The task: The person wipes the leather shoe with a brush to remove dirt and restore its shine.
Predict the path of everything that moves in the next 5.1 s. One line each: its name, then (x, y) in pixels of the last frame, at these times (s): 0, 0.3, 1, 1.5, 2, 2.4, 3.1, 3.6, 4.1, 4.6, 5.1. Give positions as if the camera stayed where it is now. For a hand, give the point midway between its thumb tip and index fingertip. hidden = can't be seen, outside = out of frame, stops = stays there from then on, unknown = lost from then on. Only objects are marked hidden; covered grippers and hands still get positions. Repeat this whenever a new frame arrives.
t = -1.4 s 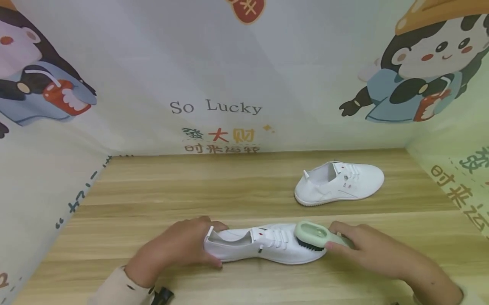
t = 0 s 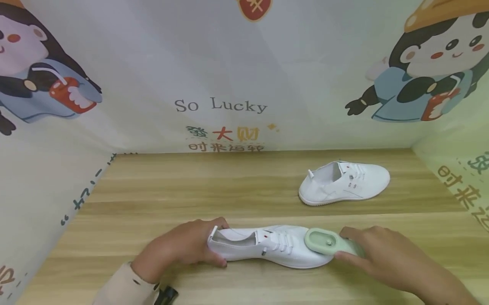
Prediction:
pale green shoe brush: (334, 244) (331, 248) (329, 237) (327, 246) (324, 233) (335, 238) (319, 244) (331, 236) (335, 249) (319, 237) (327, 231)
right hand: (324, 245) (323, 247) (320, 237) (319, 246) (317, 231) (329, 244) (313, 239) (323, 238) (327, 247) (315, 233) (320, 228)

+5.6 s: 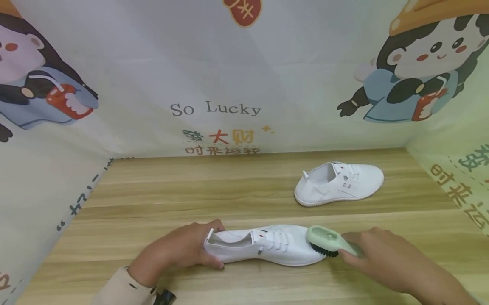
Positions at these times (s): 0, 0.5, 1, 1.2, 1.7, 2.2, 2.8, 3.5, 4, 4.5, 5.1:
white leather shoe: (264, 245) (264, 245) (265, 244) (265, 244) (265, 244) (267, 239) (265, 227) (268, 237) (269, 240) stops
pale green shoe brush: (333, 242) (318, 233) (330, 231) (336, 234) (323, 239) (324, 228) (324, 216) (319, 217) (317, 221) (317, 224) (311, 229)
left hand: (220, 246) (221, 245) (222, 244) (221, 244) (220, 246) (220, 238) (224, 224) (224, 223) (222, 219) stops
right hand: (323, 241) (313, 232) (322, 231) (327, 236) (314, 237) (316, 225) (318, 214) (315, 214) (312, 217) (312, 221) (307, 227)

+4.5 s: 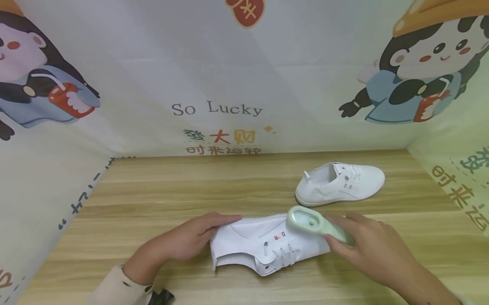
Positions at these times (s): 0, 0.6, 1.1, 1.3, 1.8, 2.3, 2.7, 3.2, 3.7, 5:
white leather shoe: (270, 242) (270, 244) (270, 245) (269, 246) (268, 250) stops
pale green shoe brush: (318, 225) (312, 230) (304, 234) (302, 233) (290, 239) (271, 244) (255, 245) (256, 245) (274, 238) (260, 241)
right hand: (313, 222) (308, 228) (304, 231) (306, 233) (294, 238) (278, 244) (262, 242) (263, 240) (282, 232) (269, 237)

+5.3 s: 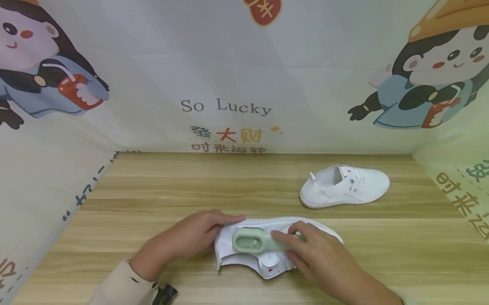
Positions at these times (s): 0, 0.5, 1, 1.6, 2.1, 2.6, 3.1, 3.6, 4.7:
pale green shoe brush: (264, 241) (277, 239) (294, 234) (303, 232) (288, 236) (270, 242) (259, 242) (280, 240) (293, 237)
right hand: (273, 238) (285, 233) (301, 229) (312, 228) (298, 231) (283, 237) (273, 240) (292, 233) (306, 233)

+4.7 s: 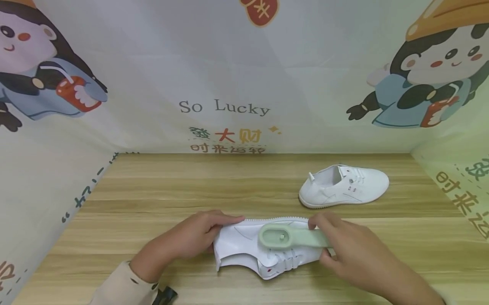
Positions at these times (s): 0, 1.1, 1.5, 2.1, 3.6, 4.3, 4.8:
pale green shoe brush: (292, 237) (258, 245) (270, 244) (295, 236) (260, 245) (292, 233) (303, 232)
right hand: (305, 233) (273, 243) (284, 239) (309, 233) (273, 242) (302, 231) (312, 226)

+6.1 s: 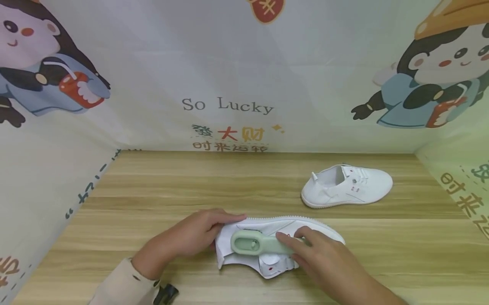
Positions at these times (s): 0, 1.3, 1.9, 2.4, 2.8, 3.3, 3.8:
white leather shoe: (277, 253) (275, 249) (276, 254) (276, 253) (276, 250) (272, 242) (238, 218)
pale green shoe brush: (264, 244) (297, 235) (262, 245) (266, 240) (304, 240) (309, 249) (333, 236)
left hand: (231, 216) (231, 216) (230, 216) (230, 217) (233, 219) (233, 215) (201, 201)
right hand: (277, 241) (309, 231) (273, 239) (279, 236) (313, 238) (323, 253) (340, 243)

